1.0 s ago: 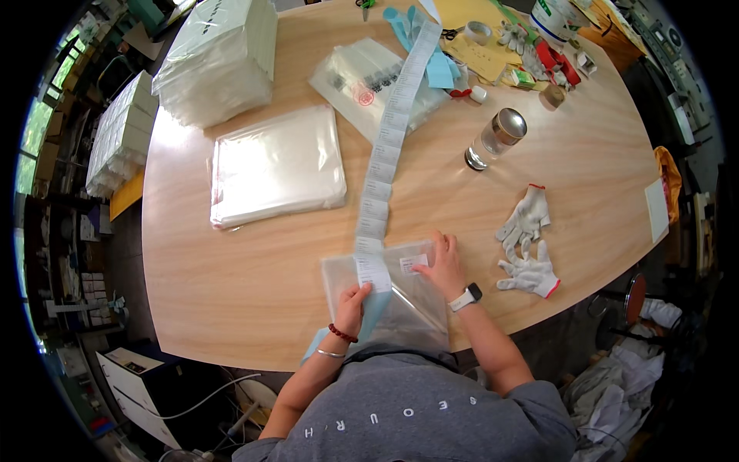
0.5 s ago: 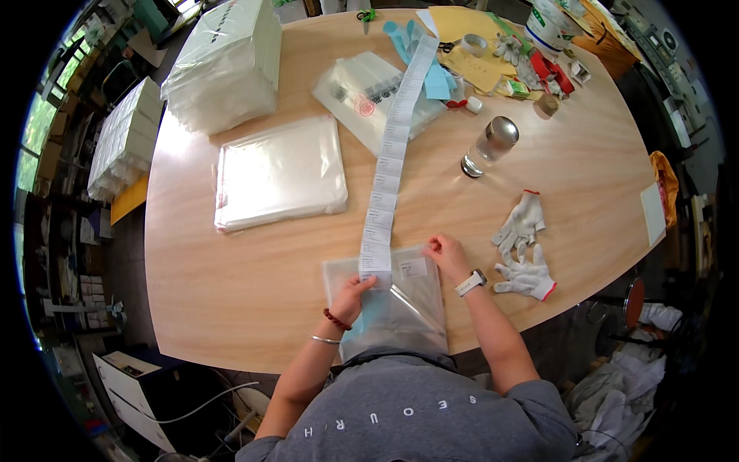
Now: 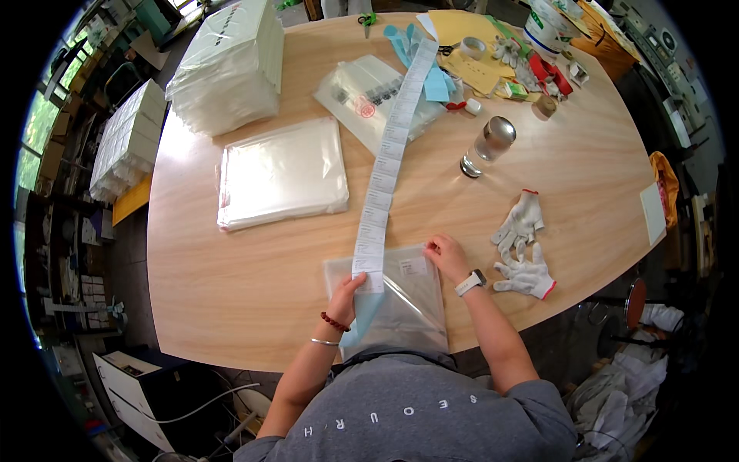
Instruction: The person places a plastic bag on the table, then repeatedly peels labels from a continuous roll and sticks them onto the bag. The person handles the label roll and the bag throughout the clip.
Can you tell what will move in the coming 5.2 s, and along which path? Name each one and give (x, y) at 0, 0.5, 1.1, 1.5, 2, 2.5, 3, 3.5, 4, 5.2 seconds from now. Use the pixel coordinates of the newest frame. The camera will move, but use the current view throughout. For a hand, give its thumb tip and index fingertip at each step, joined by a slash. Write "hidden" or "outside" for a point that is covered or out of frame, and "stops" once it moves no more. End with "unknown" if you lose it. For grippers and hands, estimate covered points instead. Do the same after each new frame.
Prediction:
small white label: hidden hidden hidden (389, 287) (418, 271) (413, 266) (414, 267) hidden hidden hidden
small white label: hidden hidden hidden hidden hidden hidden hidden hidden (389, 285) (411, 269)
left hand: (363, 275)/(374, 272) (360, 277)/(371, 274) (378, 281)/(387, 276) (381, 276)/(387, 278) (367, 279)/(374, 280) (367, 282)/(374, 283) (367, 279)/(373, 282) (363, 276)/(373, 273) (379, 279)/(389, 281) (364, 284)/(373, 286)
right hand: (425, 251)/(430, 246) (428, 251)/(430, 250) (398, 290)/(399, 288) (403, 297)/(401, 289) (430, 265)/(430, 262) (420, 260)/(428, 246) (426, 252)/(430, 251) (404, 290)/(404, 288) (398, 293)/(400, 282) (422, 258)/(429, 246)

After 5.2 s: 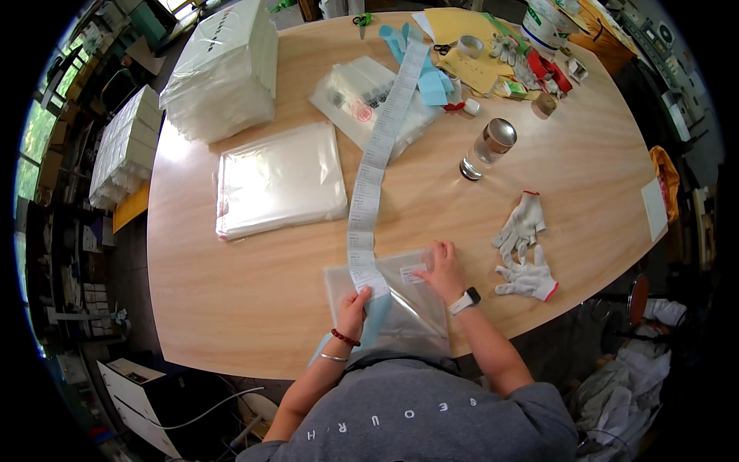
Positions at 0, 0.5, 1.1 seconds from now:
left hand: (365, 289)/(374, 291) (366, 288)/(374, 289) (383, 290)/(390, 288)
right hand: (422, 262)/(429, 250) (429, 256)/(432, 254) (403, 291)/(403, 288)

